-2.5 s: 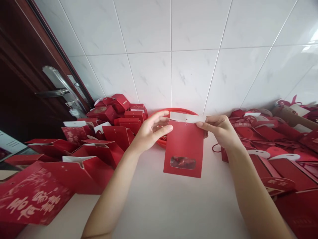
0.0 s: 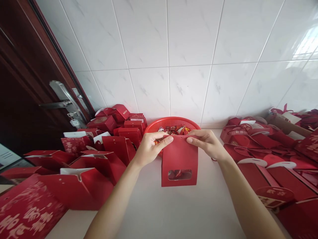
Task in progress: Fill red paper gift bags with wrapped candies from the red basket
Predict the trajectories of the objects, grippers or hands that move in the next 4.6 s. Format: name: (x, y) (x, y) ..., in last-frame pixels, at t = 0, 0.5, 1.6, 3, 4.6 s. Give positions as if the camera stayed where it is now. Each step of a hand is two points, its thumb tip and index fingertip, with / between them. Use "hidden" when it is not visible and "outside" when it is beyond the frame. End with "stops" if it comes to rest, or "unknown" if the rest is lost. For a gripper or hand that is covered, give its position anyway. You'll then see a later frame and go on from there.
red paper gift bag with window, filled with candies: (180, 160) (181, 159) (185, 155) (210, 129) outside
left hand: (174, 137)/(173, 145) (173, 136)/(174, 142) (176, 137)/(179, 137) (183, 147)/(182, 151) (180, 148)/(173, 154)
right hand: (187, 138)/(181, 141) (187, 138)/(183, 141) (188, 133)/(185, 137) (225, 116)/(225, 123) outside

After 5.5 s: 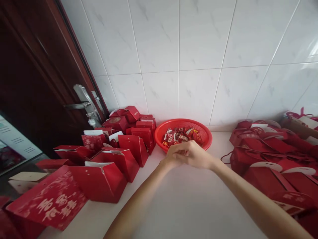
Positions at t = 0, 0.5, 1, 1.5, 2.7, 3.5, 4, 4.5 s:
open red paper gift bag with window: (134, 149) (134, 149) (140, 153) (180, 181) (185, 164) (194, 171) stops
right hand: (177, 153)/(174, 158) (178, 140)/(180, 147) (182, 139)/(184, 145) (181, 144)/(178, 145) (190, 137)/(196, 146) (191, 136)/(193, 143) stops

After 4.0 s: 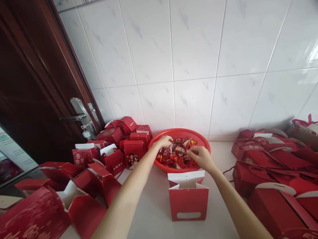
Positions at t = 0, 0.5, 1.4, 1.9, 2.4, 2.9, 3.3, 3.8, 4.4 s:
bunch of red wrapped candies: hidden hidden hidden (172, 136) (170, 137) (183, 149) (190, 140) (197, 137) (204, 135)
right hand: (187, 150)/(189, 158) (186, 152)/(188, 158) (186, 152)/(187, 158) (186, 152)/(187, 158) (186, 153)/(187, 159) (187, 152)/(186, 154) (189, 144)/(191, 140) (192, 140)/(194, 143) (200, 138)/(203, 143)

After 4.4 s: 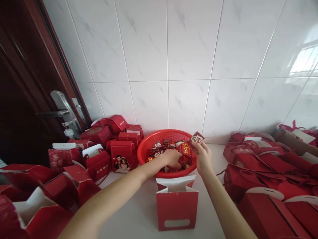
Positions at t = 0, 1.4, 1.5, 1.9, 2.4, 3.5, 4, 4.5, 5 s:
bunch of red wrapped candies: (197, 138) (194, 136) (194, 137) (189, 138) (193, 139) (189, 138) stops
left hand: (180, 169)/(178, 167) (167, 148)/(167, 149) (168, 145)/(168, 147) (173, 144)/(178, 142) (180, 142)/(181, 141) (178, 156)/(180, 157) (175, 137)/(177, 134) (178, 138)/(179, 131) (179, 146)/(183, 138)
right hand: (193, 141)/(196, 146) (192, 136)/(192, 139) (191, 137)/(192, 140) (184, 138)/(186, 140) (189, 137)/(192, 138) (186, 142)/(190, 144) (187, 139)/(189, 139) stops

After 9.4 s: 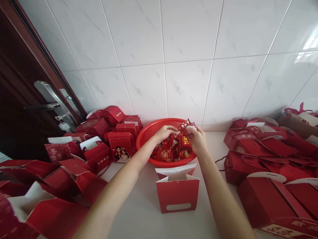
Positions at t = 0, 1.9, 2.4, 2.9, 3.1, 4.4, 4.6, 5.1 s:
right hand: (186, 128)/(189, 127) (186, 128)/(188, 127) (185, 128)/(188, 127) (185, 128)/(188, 127) (185, 128)/(188, 126) (185, 128)/(186, 125) (185, 127)/(188, 126) (181, 126)/(182, 127)

